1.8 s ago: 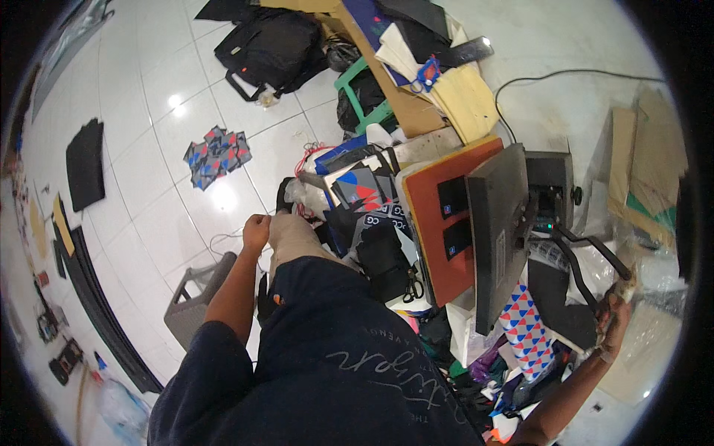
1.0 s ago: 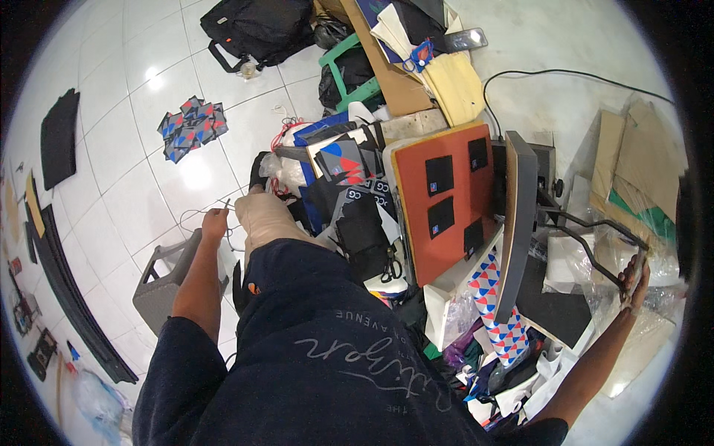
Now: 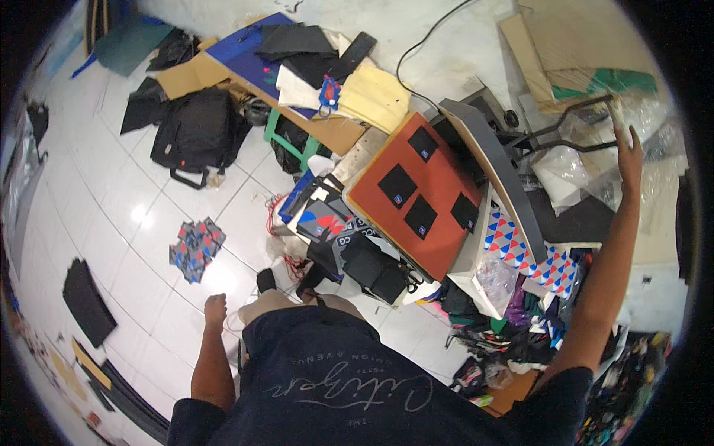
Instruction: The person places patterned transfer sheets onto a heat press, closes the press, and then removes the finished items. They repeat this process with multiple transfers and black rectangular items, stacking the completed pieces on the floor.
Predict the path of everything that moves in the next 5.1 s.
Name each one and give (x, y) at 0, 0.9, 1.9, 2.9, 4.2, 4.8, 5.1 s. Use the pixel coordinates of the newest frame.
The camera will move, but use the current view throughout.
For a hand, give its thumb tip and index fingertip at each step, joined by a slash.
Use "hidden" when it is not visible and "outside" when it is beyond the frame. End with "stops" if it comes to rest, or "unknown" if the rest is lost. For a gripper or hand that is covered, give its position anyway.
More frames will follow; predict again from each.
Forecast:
heat press lid with lever handle: (498, 176) (477, 168) stops
black fabric rectangle with blue logo: hidden hidden hidden hidden hidden (443, 157) (432, 171)
left hand: (222, 293)/(225, 300) (222, 284)/(221, 289) (190, 217)/(189, 225) (187, 220)/(188, 228) (176, 234)/(180, 240) (178, 249)/(181, 258) (196, 251)/(197, 261)
right hand: (619, 129)/(630, 129) (421, 173)/(424, 169) (463, 194)/(467, 199) unknown

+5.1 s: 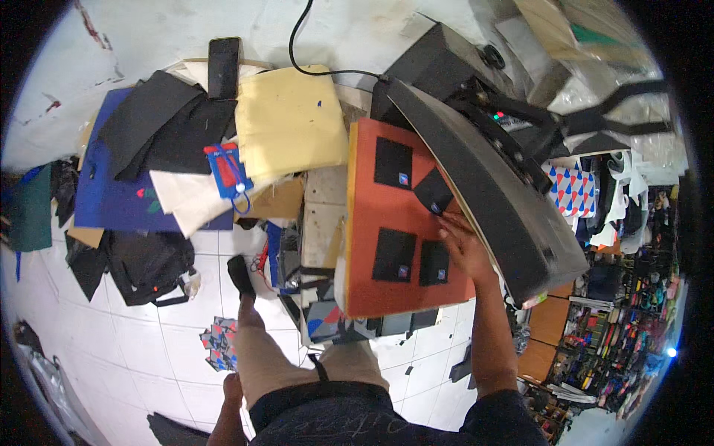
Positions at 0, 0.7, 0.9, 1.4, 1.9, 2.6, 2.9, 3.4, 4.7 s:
black fabric rectangle with blue logo: (394, 255) (394, 255) (394, 255) (394, 255) (394, 255) (394, 255) (394, 255) (394, 255) (376, 247)
black fabric rectangle with blue logo: hidden (495, 223) (495, 223) (495, 223) hidden hidden hidden hidden (519, 291)
black fabric rectangle with blue logo: (433, 191) (453, 216) (446, 209) (441, 201) hidden hidden hidden hidden (450, 222)
left hand: (237, 373)/(245, 377) (245, 385)/(247, 382) (252, 399)/(253, 397) (363, 237)/(340, 234) (392, 158)/(376, 145) (375, 190)/(366, 171) (373, 187)/(362, 167) (370, 191)/(358, 177) (357, 260)/(341, 251)
right hand: (445, 233)/(444, 223) (441, 202)/(449, 195) (430, 192)/(444, 174) (429, 173)/(434, 162) (444, 187)/(448, 179) (441, 189)/(445, 182) (440, 187)/(444, 180) (449, 185)/(452, 178) (459, 263)/(465, 257)

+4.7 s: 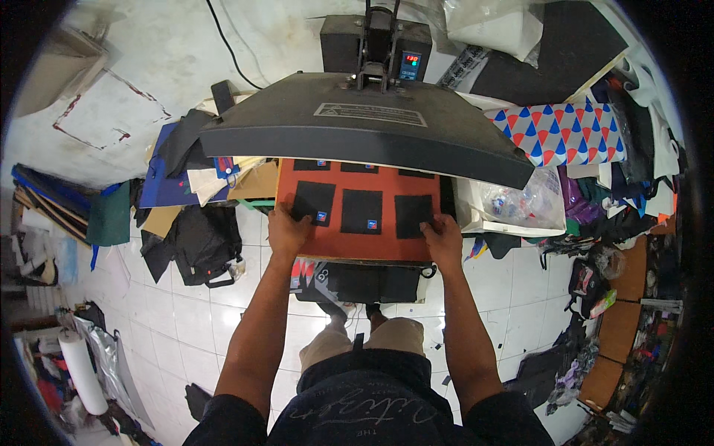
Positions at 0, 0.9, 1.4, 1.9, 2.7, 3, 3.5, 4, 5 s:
left hand: (305, 218)/(290, 210) (303, 219)/(294, 212) (303, 222)/(299, 213) (293, 223)/(288, 216) (295, 220)/(289, 217) (292, 219)/(284, 211) (278, 278)/(270, 268) (281, 355)/(272, 352) (285, 365)/(278, 364)
right hand: (424, 224)/(435, 217) (368, 224)/(380, 204) (370, 203)/(376, 190) (365, 192)/(367, 188) (364, 197)/(365, 189) (377, 192)/(383, 181) (419, 214)/(436, 208) (417, 212)/(432, 205) (404, 171)/(412, 148)

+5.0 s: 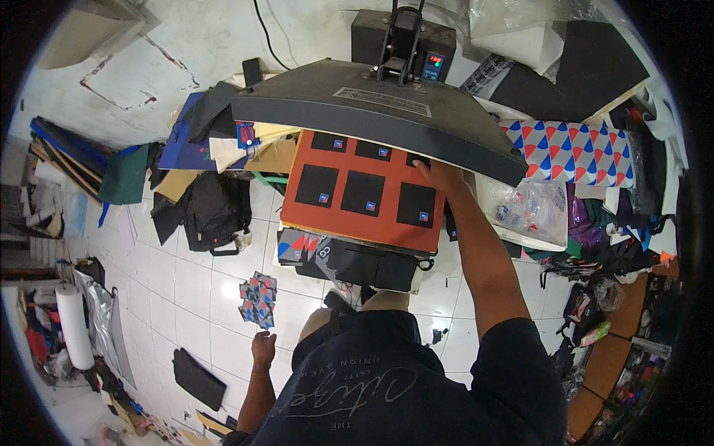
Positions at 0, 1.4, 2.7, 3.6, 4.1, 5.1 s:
bunch of patterned transfer sheets: hidden (537, 217) (521, 218) (523, 207) stops
left hand: (274, 336)/(268, 334) (304, 319)/(303, 320) (342, 323)/(335, 322) (343, 323)/(335, 321) (343, 321)/(336, 318) (349, 318)/(341, 316)
right hand: (416, 164)/(427, 144) (545, 230)/(546, 231) (521, 214)/(527, 210) (517, 212)/(531, 202) (526, 216)/(534, 205) (524, 214)/(532, 209)

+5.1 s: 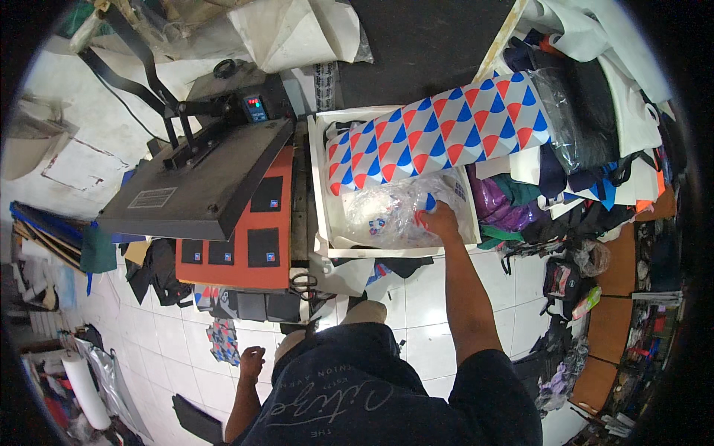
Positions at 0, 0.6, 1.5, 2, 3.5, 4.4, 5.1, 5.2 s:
bunch of patterned transfer sheets: (425, 211) (421, 217) (433, 217) (439, 224) (192, 302) (196, 306) (190, 297) (186, 301)
red and blue transfer sheet: hidden hidden hidden hidden hidden hidden (197, 281) (194, 260)
left hand: (264, 350)/(261, 349) (265, 350)/(261, 349) (262, 349)/(258, 349) (291, 308)/(290, 302) (182, 305)/(188, 300) (188, 303)/(195, 300) (180, 301)/(184, 295) (177, 301)/(181, 296)
right hand: (421, 215)/(433, 206) (412, 220)/(431, 208) (441, 212)/(449, 207) (457, 223)/(459, 210) (200, 292)/(207, 289) (201, 293)/(204, 275) (204, 271)/(210, 270) (202, 251)/(208, 250)

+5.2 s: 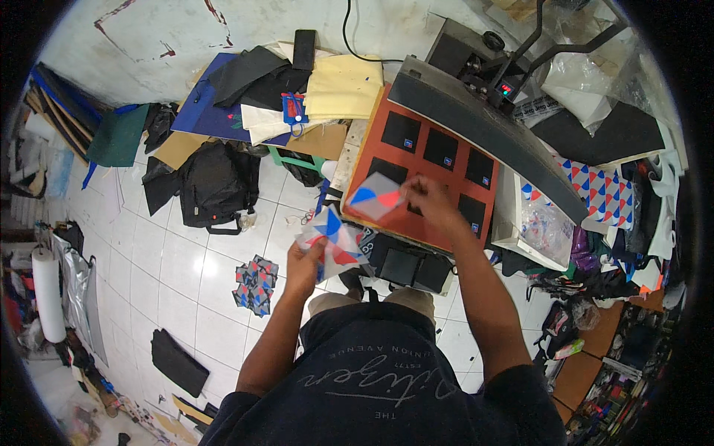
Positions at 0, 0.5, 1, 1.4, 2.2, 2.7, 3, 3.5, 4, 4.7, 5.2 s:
bunch of patterned transfer sheets: (331, 243) (313, 256) (313, 255) (314, 256) stops
red and blue transfer sheet: (375, 196) (385, 182) stops
left hand: (325, 240)/(325, 235) (302, 262)/(301, 258) (304, 258)/(303, 255) (305, 261)/(304, 256) (307, 261)/(306, 257) stops
right hand: (404, 192)/(404, 193) (405, 175)/(408, 174) (406, 176)/(410, 174) (407, 175)/(411, 175) (406, 177)/(410, 176) (406, 176)/(410, 175) (406, 175)/(411, 175) (406, 177)/(411, 176) (406, 177)/(412, 175) (401, 190)/(410, 182) (396, 192)/(407, 180)

